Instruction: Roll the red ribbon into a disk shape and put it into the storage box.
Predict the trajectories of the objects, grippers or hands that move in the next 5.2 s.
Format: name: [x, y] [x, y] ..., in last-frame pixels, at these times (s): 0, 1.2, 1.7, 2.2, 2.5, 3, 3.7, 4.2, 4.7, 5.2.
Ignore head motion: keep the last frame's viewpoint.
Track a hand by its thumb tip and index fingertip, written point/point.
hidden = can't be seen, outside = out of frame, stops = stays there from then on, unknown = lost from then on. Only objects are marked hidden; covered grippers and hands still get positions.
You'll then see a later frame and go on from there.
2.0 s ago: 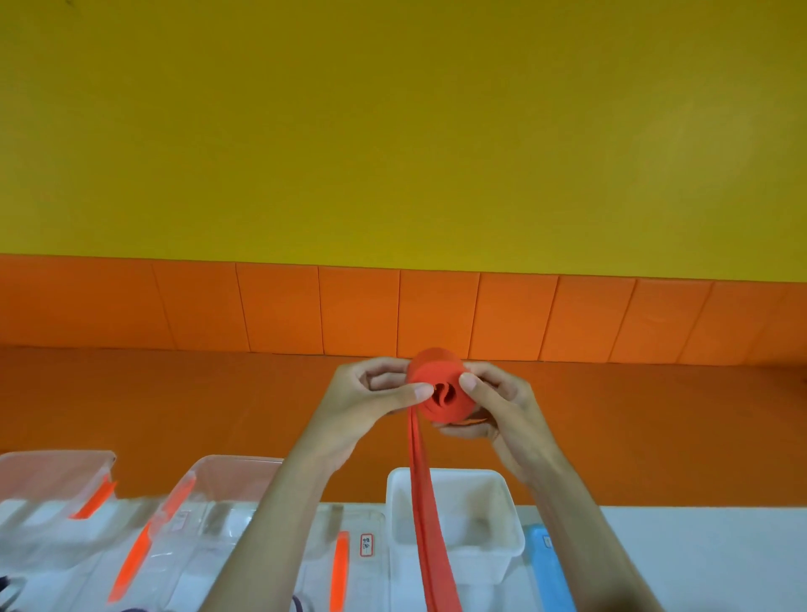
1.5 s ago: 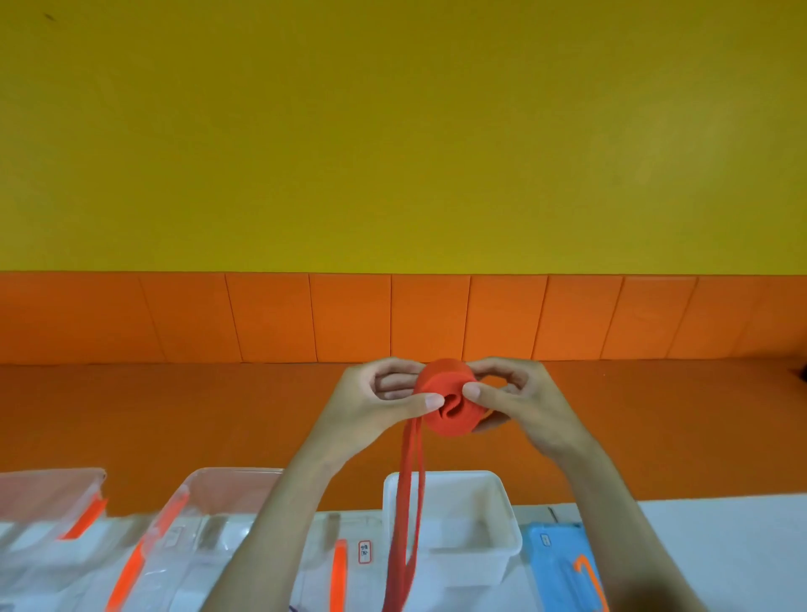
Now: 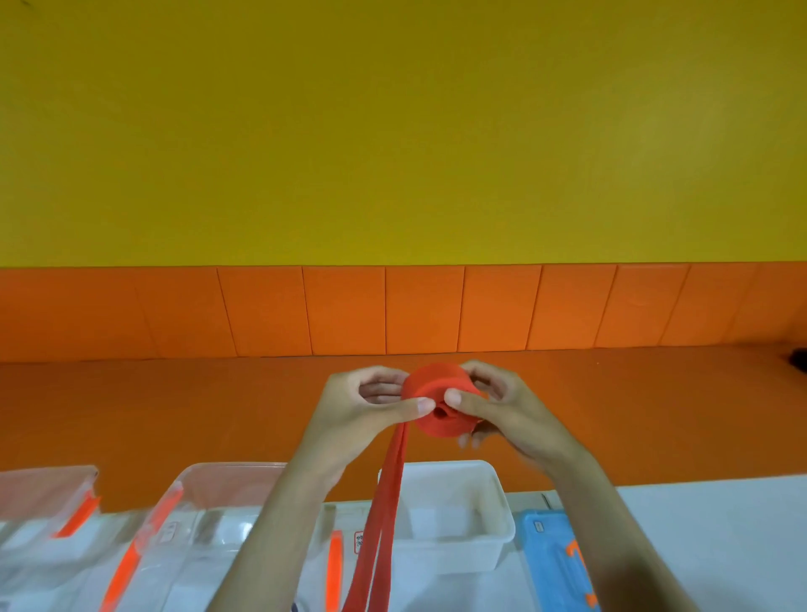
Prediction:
red ribbon: [443, 403] [426, 403] [431, 390] [445, 397] [444, 391] [457, 402] [445, 417] [449, 412] [459, 406] [466, 409]
left hand: [434, 402]/[417, 374] [422, 401]/[410, 375] [419, 391]/[407, 354] [437, 389]/[432, 359] [436, 391]/[428, 366] [448, 395]/[439, 353] [444, 390]/[436, 371] [440, 394]/[429, 375] [448, 388]/[437, 367] [454, 403]/[444, 379]
right hand: [446, 392]/[441, 380] [447, 395]/[429, 381] [451, 388]/[448, 361] [458, 374]/[448, 362] [463, 377]/[446, 368] [484, 391]/[481, 362] [462, 414]/[454, 393] [460, 407]/[451, 399] [473, 403]/[467, 392] [486, 399]/[484, 378]

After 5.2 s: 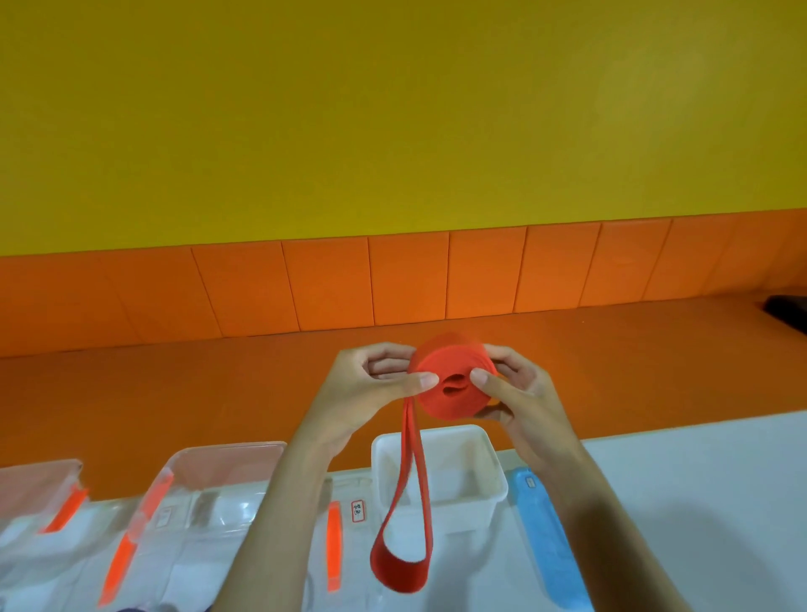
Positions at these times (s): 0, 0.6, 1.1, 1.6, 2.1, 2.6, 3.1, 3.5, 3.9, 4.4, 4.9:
red ribbon: [451, 381] [455, 370] [432, 384] [427, 404] [431, 410] [414, 423] [421, 398] [400, 403] [393, 404] [425, 424] [443, 409]
left hand: [438, 375]/[428, 351] [428, 384]/[422, 359] [411, 386]/[395, 358] [414, 392]/[406, 370] [412, 414]/[407, 385] [408, 400]/[400, 373] [386, 391]/[380, 363] [376, 395]/[365, 361] [367, 396]/[353, 365] [398, 396]/[395, 377] [394, 411]/[382, 402]
right hand: [472, 369]/[470, 347] [475, 369]/[464, 352] [451, 388]/[450, 355] [440, 405]/[439, 390] [453, 404]/[447, 385] [430, 422]/[430, 405] [447, 377]/[441, 364] [430, 391]/[420, 373] [425, 392]/[419, 353] [431, 396]/[426, 366] [465, 388]/[468, 369]

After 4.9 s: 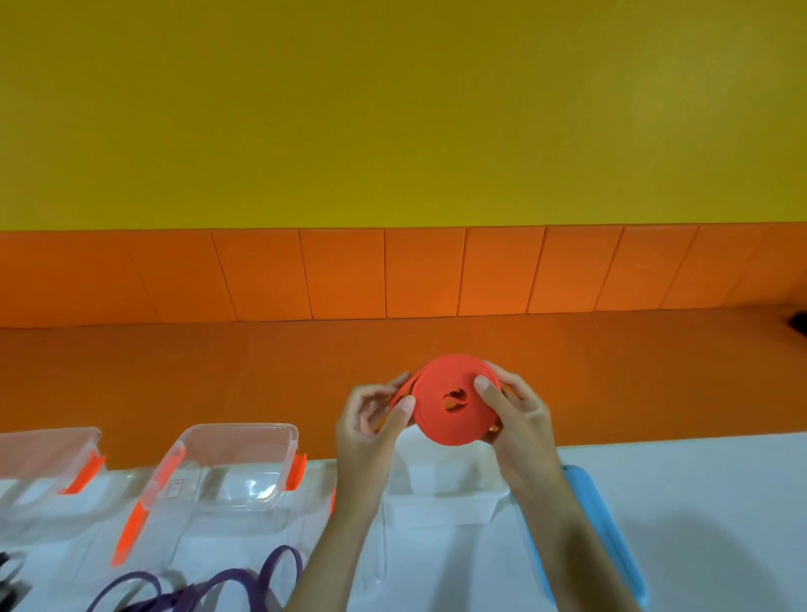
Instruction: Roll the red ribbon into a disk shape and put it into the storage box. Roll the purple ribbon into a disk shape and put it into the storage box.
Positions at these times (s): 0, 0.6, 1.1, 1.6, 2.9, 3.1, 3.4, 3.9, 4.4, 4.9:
red ribbon: [454, 400] [442, 440] [443, 450] [441, 468] [424, 474] stops
purple ribbon: [195, 593] [195, 593] [195, 593] [195, 593] outside outside outside outside outside outside
left hand: [406, 398]/[394, 389] [425, 448]/[406, 430] [431, 453]/[419, 447] [430, 472]/[420, 468] outside outside outside outside/[196, 592] outside/[140, 610] outside/[97, 554]
right hand: [478, 380]/[481, 362] [471, 438]/[469, 435] [466, 454]/[460, 460] [458, 471]/[454, 482] outside/[267, 608] outside outside [173, 578]/[199, 567] [203, 545]/[212, 541] [207, 590]/[193, 582]

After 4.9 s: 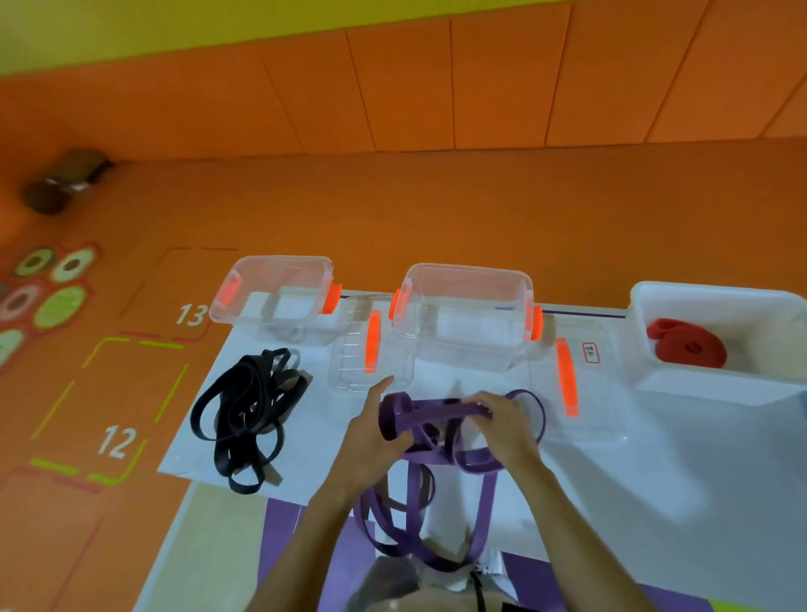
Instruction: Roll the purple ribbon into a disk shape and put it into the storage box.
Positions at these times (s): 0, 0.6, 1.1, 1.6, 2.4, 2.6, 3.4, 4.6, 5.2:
purple ribbon: [429, 452] [413, 407] [417, 431] [415, 447] [421, 431] [402, 434] [416, 425] [396, 403] [422, 397]
left hand: [408, 434]/[398, 379] [334, 324]/[360, 313] [340, 364]/[354, 350] [317, 379]/[311, 393] [412, 433]/[385, 368] [467, 416]/[464, 402] [428, 324]/[451, 356] [273, 247]/[289, 265] [349, 330]/[357, 341]
right hand: [475, 417]/[463, 408] [448, 353]/[455, 340] [446, 377]/[448, 373] [494, 453]/[505, 433] [493, 372]/[482, 364] [468, 339]/[456, 330] [434, 349]/[428, 350] [418, 355]/[418, 368] [434, 339]/[432, 356]

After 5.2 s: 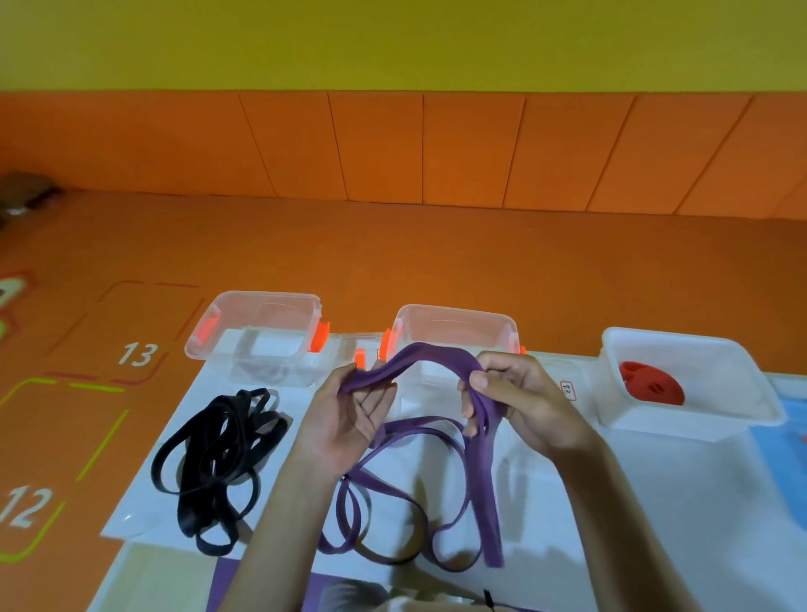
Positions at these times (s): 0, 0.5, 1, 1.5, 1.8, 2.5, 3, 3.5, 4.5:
purple ribbon: [422, 435] [400, 450] [418, 456] [430, 464] [428, 464] [421, 465] [413, 466] [418, 461] [423, 469]
left hand: [363, 363]/[373, 374] [461, 444]/[468, 459] [380, 385]/[419, 396] [424, 385]/[435, 398] [404, 381]/[415, 390] [404, 403]/[407, 407] [389, 382]/[409, 377] [373, 394]/[396, 442] [477, 400]/[472, 378]
right hand: [467, 369]/[462, 386] [433, 376]/[426, 395] [445, 441]/[442, 442] [453, 440]/[442, 425] [461, 464]/[456, 451] [480, 415]/[453, 391] [451, 456]/[449, 406] [471, 412]/[469, 437] [480, 385]/[488, 375]

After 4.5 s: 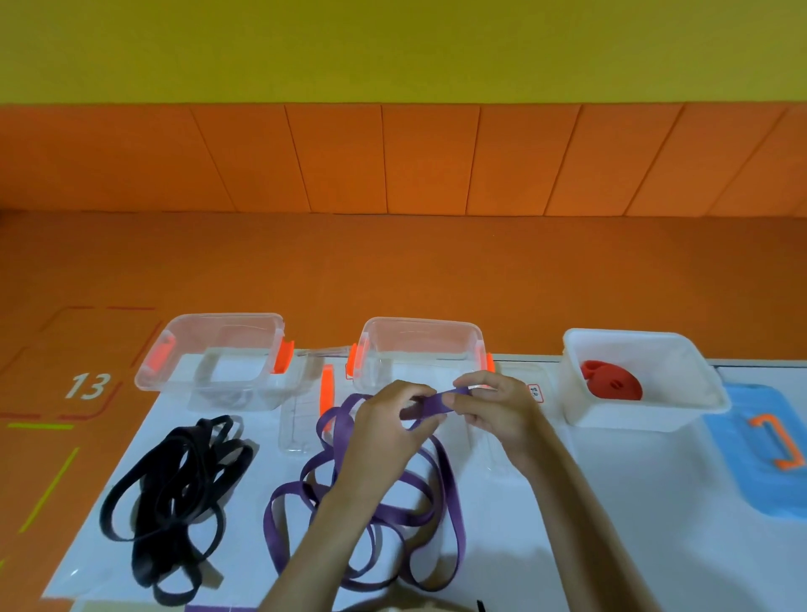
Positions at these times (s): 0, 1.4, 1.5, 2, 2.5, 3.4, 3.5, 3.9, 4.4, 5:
purple ribbon: [391, 492] [387, 485] [389, 480] [394, 482] [415, 458] [409, 452] [408, 456] [400, 458] [404, 462] [414, 454]
left hand: [442, 415]/[436, 393] [438, 380]/[425, 365] [441, 373]/[428, 367] [436, 357]/[427, 356] [456, 359]/[461, 343] [436, 361]/[444, 349] [441, 359]/[443, 341] [428, 366]/[432, 352] [432, 370]/[434, 347] [451, 372]/[440, 337]
right hand: [444, 399]/[452, 388] [450, 365]/[446, 364] [462, 355]/[452, 358] [463, 363]/[472, 341] [476, 376]/[485, 356] [455, 373]/[461, 349] [455, 379]/[461, 355] [446, 383]/[458, 338] [449, 373]/[461, 369] [476, 356]/[481, 330]

